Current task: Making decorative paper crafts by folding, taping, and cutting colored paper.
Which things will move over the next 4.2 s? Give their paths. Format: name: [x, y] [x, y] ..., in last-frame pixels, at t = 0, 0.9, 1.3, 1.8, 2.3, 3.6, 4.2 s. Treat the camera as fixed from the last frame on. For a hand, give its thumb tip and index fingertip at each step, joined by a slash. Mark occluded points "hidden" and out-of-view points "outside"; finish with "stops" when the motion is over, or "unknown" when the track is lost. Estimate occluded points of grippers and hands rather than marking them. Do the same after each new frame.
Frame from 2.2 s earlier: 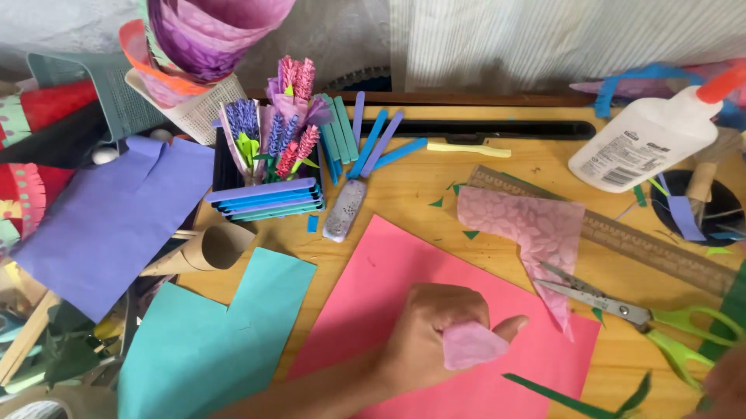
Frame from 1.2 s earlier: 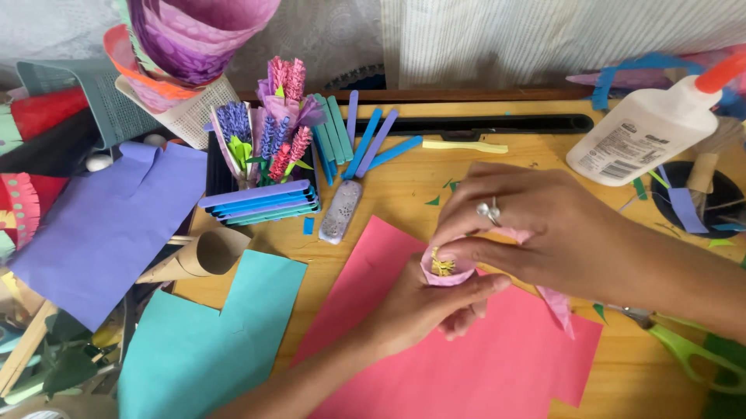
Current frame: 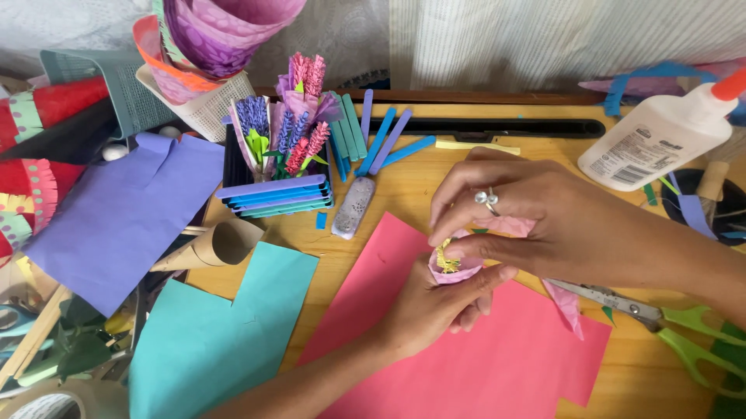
small pink patterned wrapping paper: [455, 268] [458, 259] [431, 259] [444, 254] [442, 254] [467, 274] [461, 273]
yellow paper flower: [448, 257] [438, 260] [424, 250] [304, 116] [312, 168] stops
purple paper lavender stem: [298, 128] [298, 128] [298, 128] [298, 128] hidden [508, 253] [475, 263]
left hand: [507, 270]/[499, 280] [503, 275]/[502, 284] [485, 249]/[461, 286] [496, 259]/[469, 298] [494, 259]/[468, 295] [525, 294]/[490, 318] [512, 284]/[498, 307]
right hand: [451, 254]/[441, 253] [305, 134]/[292, 114] [408, 239]/[425, 270] [290, 114]/[288, 110] [282, 138]/[291, 123] [526, 262]/[505, 235] [464, 276]/[496, 251]

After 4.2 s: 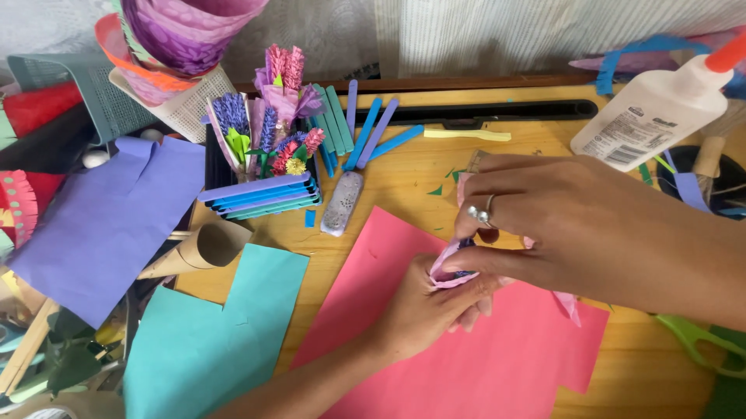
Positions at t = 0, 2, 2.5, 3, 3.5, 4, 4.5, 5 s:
small pink patterned wrapping paper: [450, 269] [441, 268] [451, 283] [446, 281] [450, 284] [446, 278] [447, 282] [445, 284]
purple paper lavender stem: [463, 258] [460, 259] [472, 273] [462, 274] [463, 271] [461, 256] stops
purple paper lavender stem: [268, 128] hidden hidden [454, 268] [446, 264] stops
left hand: [503, 277]/[490, 302] [502, 277]/[483, 299] [509, 289]/[488, 313] [507, 287]/[504, 285] [505, 283]/[503, 276] [500, 279]/[484, 305] [501, 281]/[476, 308] [500, 280]/[474, 307]

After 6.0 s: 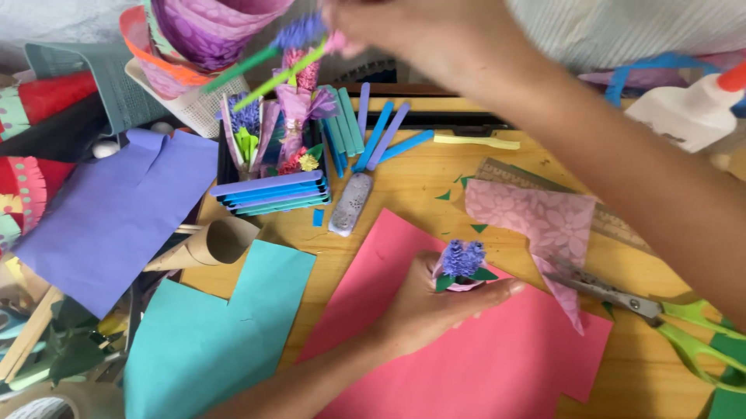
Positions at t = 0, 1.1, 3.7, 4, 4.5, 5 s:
small pink patterned wrapping paper: [459, 284] [456, 284] [454, 264] [450, 266] [451, 268] [445, 258]
purple paper lavender stem: [473, 257] [474, 259] [493, 244] [481, 253] stops
purple paper lavender stem: [453, 258] [453, 260] [465, 243] [460, 240] [458, 249] [460, 236]
left hand: [516, 285]/[496, 303] [511, 294]/[466, 301] [507, 282]/[514, 277] [509, 287]/[509, 280] [507, 285]/[502, 275] [506, 279]/[504, 274]

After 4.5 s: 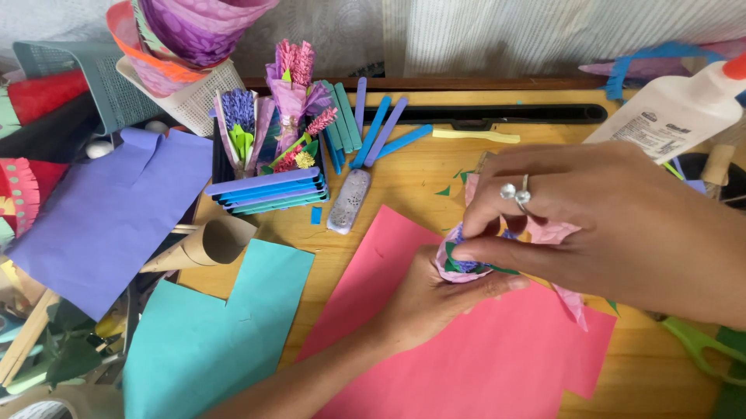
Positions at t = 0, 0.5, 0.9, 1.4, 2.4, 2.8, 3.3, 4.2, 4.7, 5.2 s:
small pink patterned wrapping paper: [456, 268] [449, 257] [446, 259] [445, 266] [450, 272] [446, 267] [448, 279] [494, 236] [494, 238] [502, 245]
purple paper lavender stem: [486, 250] [486, 248] [483, 252] [482, 250] [477, 258] [483, 234] [486, 268] [530, 179] [538, 186] [544, 203]
purple paper lavender stem: [465, 250] [465, 235] [462, 234] [447, 237] [448, 252] [447, 248] [452, 265] [485, 182] [492, 191] [498, 207]
purple paper lavender stem: hidden hidden hidden [463, 247] [464, 256] [466, 249] [470, 269] [508, 179] [516, 189] [521, 208]
left hand: [514, 285]/[509, 274] [513, 279]/[510, 274] [505, 276]/[510, 270] [501, 271]/[515, 269] [507, 275]/[515, 281] [502, 272]/[517, 271] [513, 287]/[521, 282] [495, 257]/[498, 241] [494, 254]/[501, 237] [489, 249]/[501, 250]
right hand: [470, 252]/[467, 240] [502, 244]/[482, 229] [481, 241]/[468, 206] [483, 239]/[456, 183] [485, 248]/[443, 236] [497, 252]/[450, 201] [500, 262]/[447, 243] [507, 225]/[492, 198] [516, 255]/[507, 229] [504, 254]/[502, 249]

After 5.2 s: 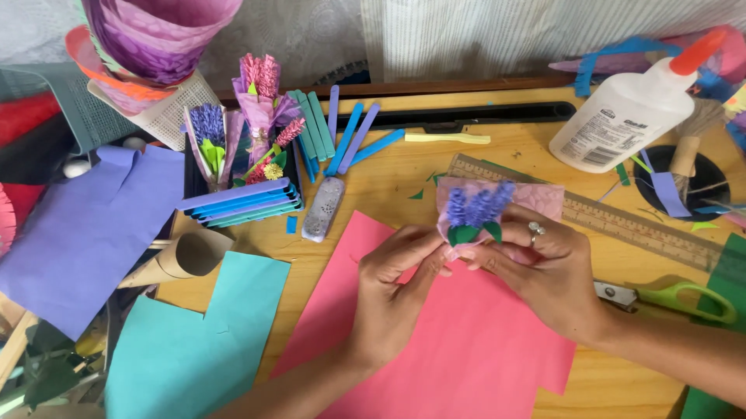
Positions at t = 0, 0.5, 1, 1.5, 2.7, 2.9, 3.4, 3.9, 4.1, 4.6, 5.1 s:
small pink patterned wrapping paper: [462, 244] [458, 249] [440, 254] [443, 249] [425, 237] [424, 238] [418, 233] [462, 270] [477, 286] [481, 292] [488, 291]
purple paper lavender stem: [499, 201] [503, 239] [468, 211] [463, 212] [457, 182] [455, 185] [454, 185] [482, 210] [509, 229] [516, 235] [542, 249]
purple paper lavender stem: [456, 207] [463, 244] [430, 219] [435, 210] [427, 193] [427, 194] [418, 187] [456, 210] [483, 230] [486, 233] [513, 250]
purple paper lavender stem: [478, 207] [483, 245] [448, 217] [447, 211] [444, 188] [443, 190] [437, 186] [469, 213] [496, 233] [501, 237] [530, 253]
left hand: [447, 249]/[460, 249] [460, 265]/[466, 233] [455, 259]/[471, 251] [457, 257]/[476, 243] [446, 250]/[460, 253] [442, 249]/[461, 247] [413, 222]/[460, 230] [454, 268]/[471, 235] [469, 283]/[486, 242] [479, 288]/[490, 276] [484, 295]/[501, 297]
right hand: [466, 254]/[464, 248] [469, 260]/[466, 257] [456, 275]/[451, 251] [463, 209]/[428, 185] [434, 247]/[424, 228] [434, 253]/[436, 229] [507, 290]/[492, 271] [514, 281]/[501, 258] [539, 285]/[549, 259] [531, 268]/[558, 221] [534, 251]/[522, 226]

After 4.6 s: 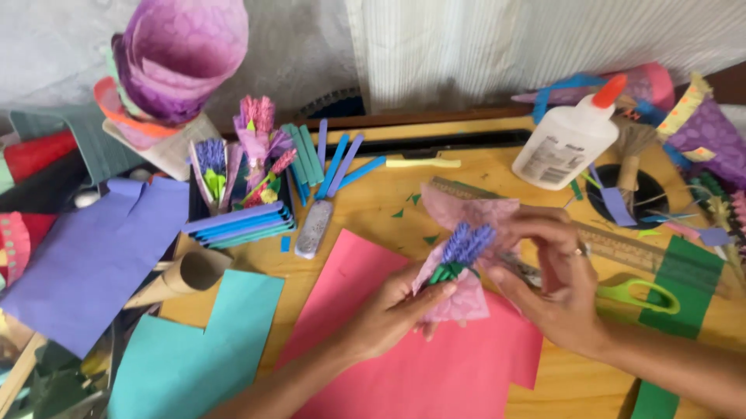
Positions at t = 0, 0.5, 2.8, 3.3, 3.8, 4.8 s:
small pink patterned wrapping paper: [455, 293] [460, 292] [402, 334] [315, 305] [494, 352] [505, 361]
purple paper lavender stem: [480, 242] [498, 252] [660, 253] stops
purple paper lavender stem: [457, 242] [477, 254] [608, 245] stops
purple paper lavender stem: [469, 244] [488, 255] [645, 243] stops
large pink paper sheet: [399, 343] [399, 343] [374, 356] [303, 353] stops
roll of clear packing tape: hidden hidden hidden hidden [377, 339] [457, 306]
left hand: [452, 290]/[463, 280] [456, 294]/[473, 298] unknown
right hand: [492, 269]/[510, 227] [495, 254]/[484, 234] [450, 414]/[416, 347] [348, 307]/[349, 309] [531, 414]/[507, 356] [490, 345]/[501, 303]

